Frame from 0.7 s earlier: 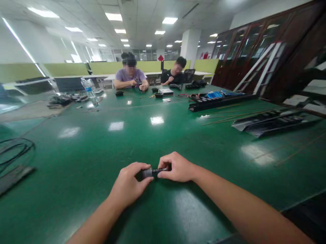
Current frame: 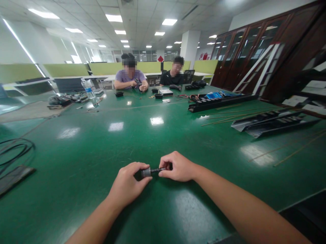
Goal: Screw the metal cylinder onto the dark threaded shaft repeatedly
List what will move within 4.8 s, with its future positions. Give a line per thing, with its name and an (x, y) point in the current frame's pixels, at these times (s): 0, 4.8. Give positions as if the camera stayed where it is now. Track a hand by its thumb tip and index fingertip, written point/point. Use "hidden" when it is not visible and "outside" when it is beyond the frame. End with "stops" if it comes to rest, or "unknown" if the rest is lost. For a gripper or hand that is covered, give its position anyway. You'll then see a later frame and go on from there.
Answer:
left hand: (149, 177)/(149, 168) (118, 176)/(114, 165)

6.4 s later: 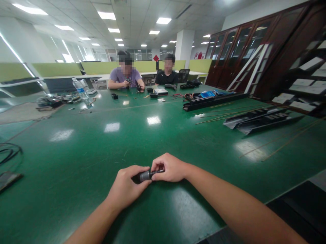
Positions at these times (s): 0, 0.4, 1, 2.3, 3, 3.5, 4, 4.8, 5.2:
metal cylinder with dark threaded shaft: (148, 176) (147, 176) (148, 176) (147, 169) (144, 166) stops
left hand: (150, 180)/(150, 171) (149, 181)/(150, 172) (149, 180)/(150, 171) (151, 178)/(151, 166) (146, 168)/(149, 161) (146, 171)/(143, 165) stops
right hand: (153, 181)/(152, 176) (153, 181)/(153, 177) (154, 181)/(153, 177) (149, 177)/(155, 181) (152, 179)/(154, 178) (151, 173)/(150, 159) (149, 172)/(148, 166) (150, 172)/(150, 169) (150, 171)/(150, 168)

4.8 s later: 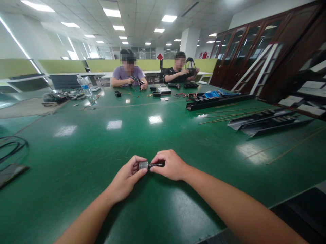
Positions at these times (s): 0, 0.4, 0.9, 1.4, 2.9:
left hand: (146, 168)/(147, 162) (146, 168)/(146, 162) (146, 168)/(146, 162) (146, 167)/(145, 161) (142, 162)/(142, 159)
right hand: (151, 170)/(151, 167) (151, 169)/(152, 166) (153, 169)/(153, 165) (153, 167)/(154, 165) (155, 164)/(155, 162)

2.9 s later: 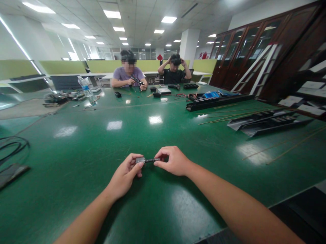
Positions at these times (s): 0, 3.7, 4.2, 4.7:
right hand: (155, 164)/(155, 162) (154, 170)/(169, 166) (154, 170)/(170, 171) (157, 173)/(151, 161)

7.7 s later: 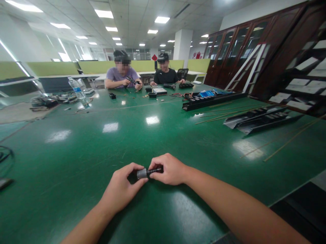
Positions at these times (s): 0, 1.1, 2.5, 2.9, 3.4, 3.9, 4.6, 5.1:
metal cylinder with dark threaded shaft: (145, 174) (144, 172) (142, 172) (142, 172) (142, 170) stops
left hand: (145, 178)/(144, 171) (144, 177)/(143, 170) (143, 177)/(142, 169) (143, 177)/(142, 169) (142, 176)/(141, 168) (142, 175)/(141, 167) stops
right hand: (153, 177)/(150, 174) (151, 176)/(150, 172) (152, 175)/(152, 171) (152, 175)/(153, 171) (153, 174)/(153, 170) (154, 173)/(153, 169) stops

